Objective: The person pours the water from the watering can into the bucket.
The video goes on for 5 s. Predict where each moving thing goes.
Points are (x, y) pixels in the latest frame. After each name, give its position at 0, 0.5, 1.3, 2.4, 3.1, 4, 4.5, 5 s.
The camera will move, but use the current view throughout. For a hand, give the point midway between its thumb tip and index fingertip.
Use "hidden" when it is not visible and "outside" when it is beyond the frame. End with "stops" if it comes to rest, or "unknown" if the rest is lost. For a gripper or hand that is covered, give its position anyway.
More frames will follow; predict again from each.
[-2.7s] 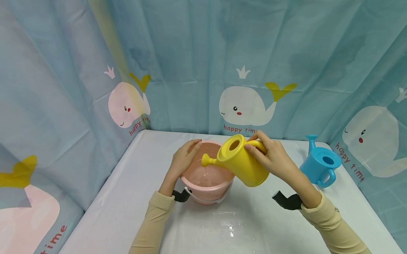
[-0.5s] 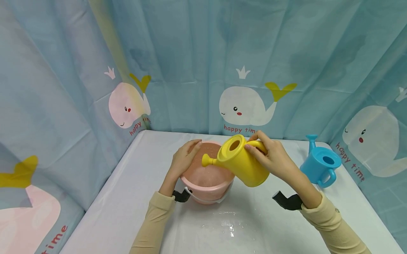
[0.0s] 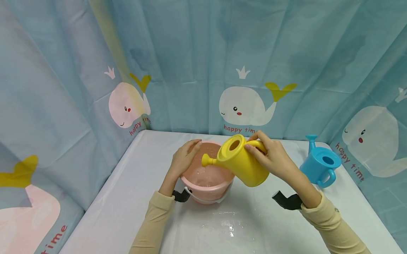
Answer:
right hand: (246, 147) (245, 146) (243, 147) (240, 146) stops

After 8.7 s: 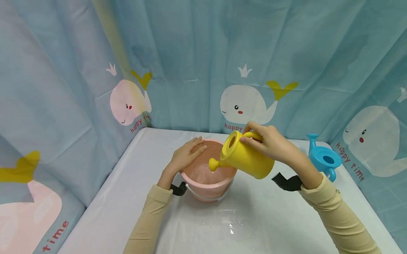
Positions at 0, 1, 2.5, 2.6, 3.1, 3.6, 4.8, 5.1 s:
yellow watering can: (248, 155) (253, 152) (254, 150) (254, 150) (255, 150) (254, 151) (263, 152) (269, 153)
right hand: (241, 140) (244, 136) (244, 136) (244, 136) (244, 137) (244, 137) (257, 137) (264, 138)

